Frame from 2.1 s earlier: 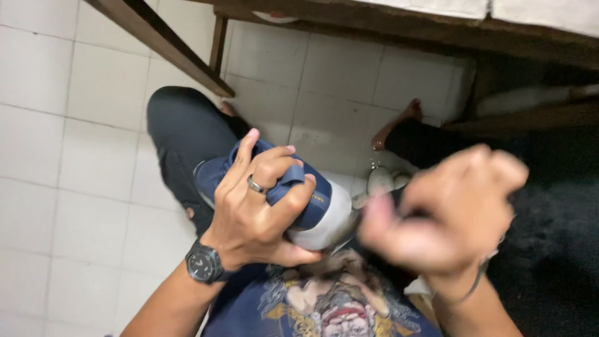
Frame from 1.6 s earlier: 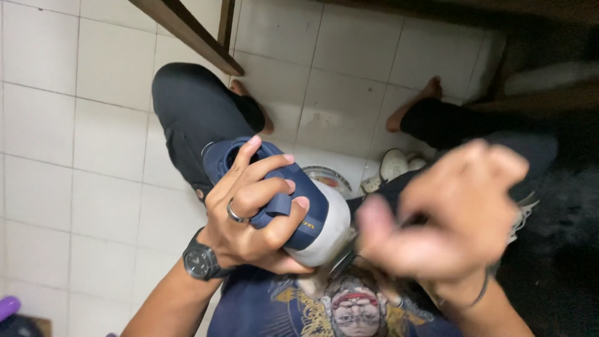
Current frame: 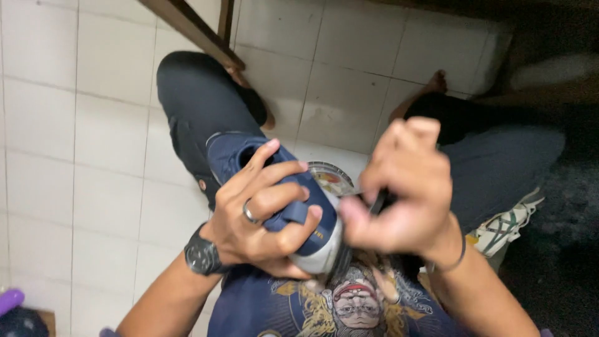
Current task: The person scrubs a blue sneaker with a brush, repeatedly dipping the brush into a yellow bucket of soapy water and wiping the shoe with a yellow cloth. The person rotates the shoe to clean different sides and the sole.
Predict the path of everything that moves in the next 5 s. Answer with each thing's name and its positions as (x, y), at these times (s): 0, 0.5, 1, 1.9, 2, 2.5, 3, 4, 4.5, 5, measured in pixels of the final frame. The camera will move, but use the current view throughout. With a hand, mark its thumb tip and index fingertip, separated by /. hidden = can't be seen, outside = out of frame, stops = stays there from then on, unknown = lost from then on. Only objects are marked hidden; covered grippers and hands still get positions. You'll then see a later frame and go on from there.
blue sneaker with white sole: (276, 198) (274, 177) (278, 172) (286, 162) (292, 159) (298, 156) (296, 182) (280, 210) (279, 204) (282, 205)
black scrubbing brush: (358, 234) (362, 222) (392, 182) (417, 167) (395, 200) (407, 193) (398, 197) (367, 235) stops
left hand: (328, 274)/(316, 212) (330, 256)/(326, 188) (345, 210)/(342, 159) (354, 198)/(344, 129) (356, 196)/(345, 127) (352, 187)/(348, 126) (337, 254)/(327, 178) (283, 241)/(272, 230) (281, 240)/(273, 235) (294, 296)/(294, 238)
right hand: (350, 173)/(376, 185) (354, 179)/(383, 190) (388, 152)/(410, 167) (419, 148)/(433, 168) (412, 155)/(426, 175) (403, 162)/(422, 187) (389, 171)/(408, 191) (355, 191)/(379, 206) (344, 196)/(369, 204) (347, 201)/(372, 209)

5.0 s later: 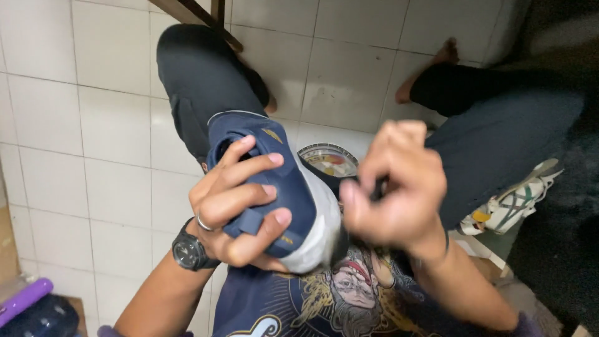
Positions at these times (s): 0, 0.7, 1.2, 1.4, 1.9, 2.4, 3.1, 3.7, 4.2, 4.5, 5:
blue sneaker with white sole: (271, 190) (268, 184) (269, 188) (266, 187) (269, 186) (274, 190) (273, 188) (278, 174) (274, 177) stops
black scrubbing brush: (361, 215) (353, 221) (356, 198) (350, 219) (361, 192) (363, 167) (380, 182) (364, 232) (365, 220) (388, 178) (383, 186)
left hand: (285, 282)/(285, 224) (305, 259)/(298, 206) (306, 263)/(298, 212) (310, 262)/(301, 209) (315, 255)/(303, 205) (314, 256)/(299, 205) (317, 246)/(295, 192) (323, 240)/(310, 175) (328, 238)/(313, 179) (330, 244)/(315, 182) (332, 246)/(320, 186)
right hand: (341, 184)/(368, 192) (337, 181)/(370, 189) (335, 171)/(364, 179) (333, 179)/(366, 184) (342, 166)/(370, 179) (343, 153)/(369, 165) (372, 158)/(395, 177) (379, 170)/(396, 193) (366, 171)/(395, 188) (373, 153)/(394, 173) (367, 153)/(399, 167)

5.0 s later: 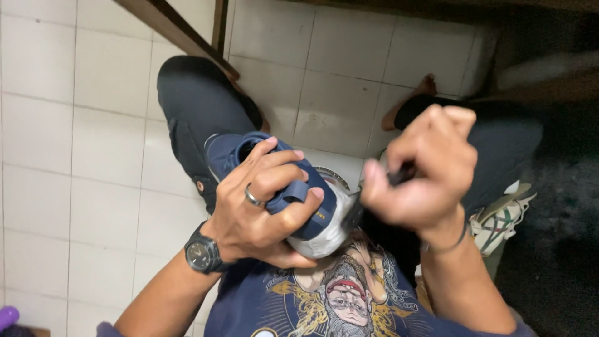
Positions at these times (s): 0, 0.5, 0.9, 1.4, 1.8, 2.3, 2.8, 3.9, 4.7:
blue sneaker with white sole: (279, 191) (276, 197) (276, 205) (274, 200) (270, 199) (275, 193) (279, 182) (283, 151) (263, 148)
black scrubbing brush: (374, 195) (362, 215) (351, 181) (360, 201) (357, 182) (372, 209) (374, 219) (386, 181) (410, 156)
left hand: (329, 253)/(318, 196) (323, 255)/(312, 205) (299, 284)/(296, 226) (298, 277)/(292, 217) (302, 275)/(286, 211) (321, 259)/(303, 189) (335, 242)/(321, 169) (347, 188)/(339, 121) (344, 173)/(318, 101)
right hand: (360, 165)/(388, 178) (352, 167)/(378, 179) (333, 169)/(357, 175) (343, 167)/(366, 178) (345, 163)/(365, 178) (363, 171)/(389, 186) (384, 158)/(402, 180) (401, 140)/(419, 167) (416, 136)/(429, 162)

